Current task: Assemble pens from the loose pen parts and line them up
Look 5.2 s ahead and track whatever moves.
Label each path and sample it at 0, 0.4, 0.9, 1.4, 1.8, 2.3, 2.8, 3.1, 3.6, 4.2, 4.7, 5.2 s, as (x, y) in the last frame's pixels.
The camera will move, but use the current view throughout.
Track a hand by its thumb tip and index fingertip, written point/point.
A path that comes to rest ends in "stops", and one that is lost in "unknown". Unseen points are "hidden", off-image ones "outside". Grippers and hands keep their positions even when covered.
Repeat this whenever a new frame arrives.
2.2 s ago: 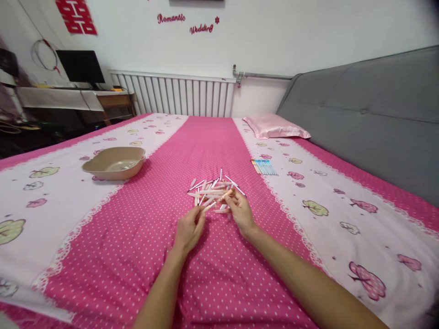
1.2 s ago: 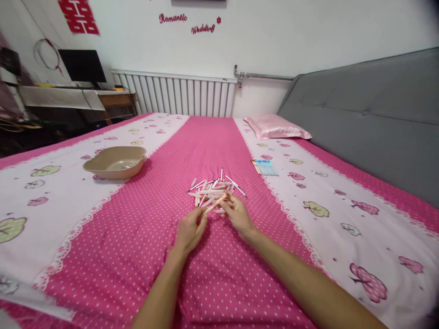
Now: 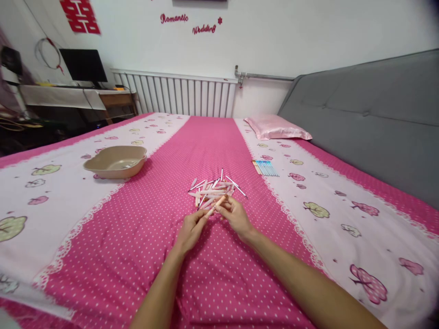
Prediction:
pale pink pen with peach top: (212, 209) (211, 212) (212, 214) (213, 215) (212, 214) (213, 216) (212, 214) (211, 216) stops
left hand: (209, 215)/(215, 214) (209, 216)/(214, 223) (215, 219)/(216, 220) (216, 221)/(216, 220) (213, 217)/(217, 220) (215, 219)/(217, 221) (213, 217)/(218, 221) (215, 218)/(217, 223) (213, 217)/(217, 222) (217, 222)/(213, 225) (217, 221)/(216, 224) (218, 219)/(220, 229)

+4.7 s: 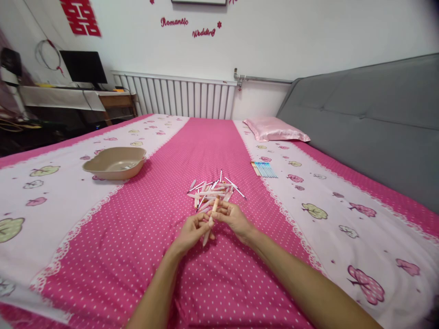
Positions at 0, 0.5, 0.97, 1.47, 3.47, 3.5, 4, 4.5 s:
pale pink pen with peach top: (211, 221) (212, 219) (213, 216) (192, 201) (204, 213) (204, 213) (209, 210) hidden
small brown pen topper: hidden hidden hidden hidden (211, 202) (211, 202) (217, 198) (225, 199)
left hand: (216, 223)/(215, 225) (217, 220)/(219, 231) (216, 218)/(216, 226) (194, 205)/(195, 210) (216, 215)/(210, 222) (215, 215)/(210, 222) (214, 213)/(217, 212) unknown
right hand: (211, 215)/(209, 205) (211, 216)/(209, 206) (211, 212)/(210, 203) (224, 215)/(221, 206) (213, 213)/(208, 210) (213, 213)/(208, 210) (223, 200)/(221, 198) (229, 195)/(228, 192)

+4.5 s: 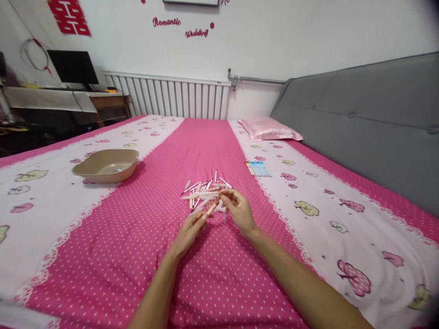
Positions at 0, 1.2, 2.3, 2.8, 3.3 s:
pale pink pen with peach top: hidden (206, 214) (193, 211) (193, 213) (214, 189)
small brown pen topper: (217, 200) (215, 200) (186, 186) (182, 186) (210, 163)
right hand: (221, 196)/(220, 193) (217, 200)/(215, 197) (196, 233)/(198, 228) (194, 231)/(198, 233) (215, 205)/(214, 205)

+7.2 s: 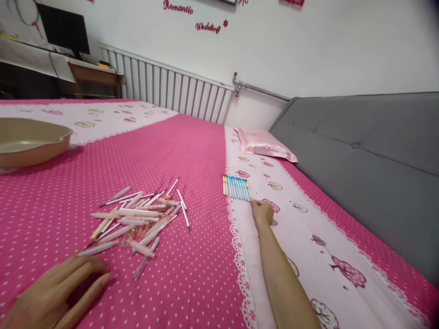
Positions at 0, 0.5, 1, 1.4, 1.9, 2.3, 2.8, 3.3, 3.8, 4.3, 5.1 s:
white pen refill: (185, 215) (185, 215) (185, 215) (185, 215) (185, 215) (185, 215) (185, 215) (184, 234) (182, 226) (183, 214) (165, 231)
pale pink pen barrel: hidden hidden hidden hidden hidden hidden hidden (99, 240) (108, 231) (100, 233) (84, 276)
right hand: (252, 199)/(253, 202) (255, 199)/(253, 203) (256, 200)/(254, 203) (235, 191)/(236, 189) (181, 229)/(188, 211) (176, 237)/(186, 217) (182, 236)/(186, 228) (186, 248)/(186, 248) (184, 245)/(183, 243) (174, 233)/(175, 238) (125, 255)/(176, 220)

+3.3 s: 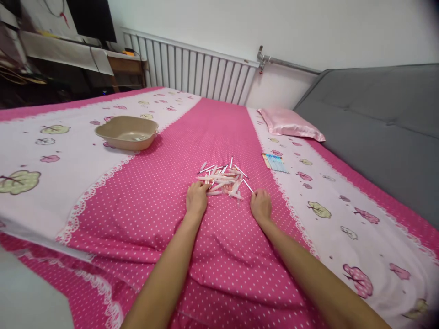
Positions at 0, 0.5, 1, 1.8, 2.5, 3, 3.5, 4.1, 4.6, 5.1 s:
white pen refill: (248, 186) (247, 181) (256, 171) (255, 177) (255, 176) (251, 176) (245, 180) (240, 182) (228, 190) (224, 187)
pale pink pen barrel: (206, 186) (209, 182) (215, 179) (225, 194) (227, 196) (228, 197) (228, 197) (228, 197) (224, 197) (221, 194)
left hand: (205, 188)/(212, 186) (208, 185)/(211, 183) (216, 182)/(215, 181) (226, 197)/(226, 194) (226, 200)/(226, 197) (227, 200)/(227, 198) (227, 200)/(227, 197) (227, 200)/(227, 196) (225, 199)/(224, 194) (221, 195)/(220, 193)
right hand: (255, 193)/(252, 194) (254, 190)/(251, 191) (257, 179)/(254, 183) (247, 183)/(260, 171) (248, 182)/(268, 164) (245, 183)/(262, 165) (242, 184)/(256, 166) (239, 186)/(248, 168) (234, 191)/(230, 176) (242, 179)/(241, 170)

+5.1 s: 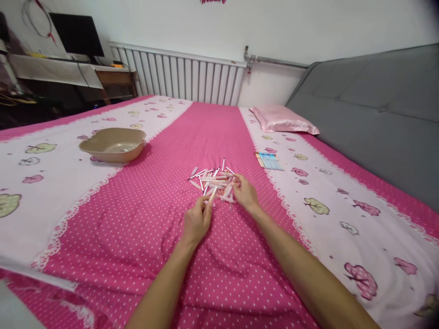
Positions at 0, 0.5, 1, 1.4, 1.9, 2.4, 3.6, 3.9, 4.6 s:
peach pen top section: hidden hidden hidden (220, 177) (232, 184) (236, 185) (229, 188) stops
right hand: (233, 183)/(231, 174) (229, 173)/(226, 172) (226, 172)/(223, 168) (219, 174)/(217, 175) (229, 189)/(228, 183) (231, 186)/(234, 185) (225, 189)/(228, 188) stops

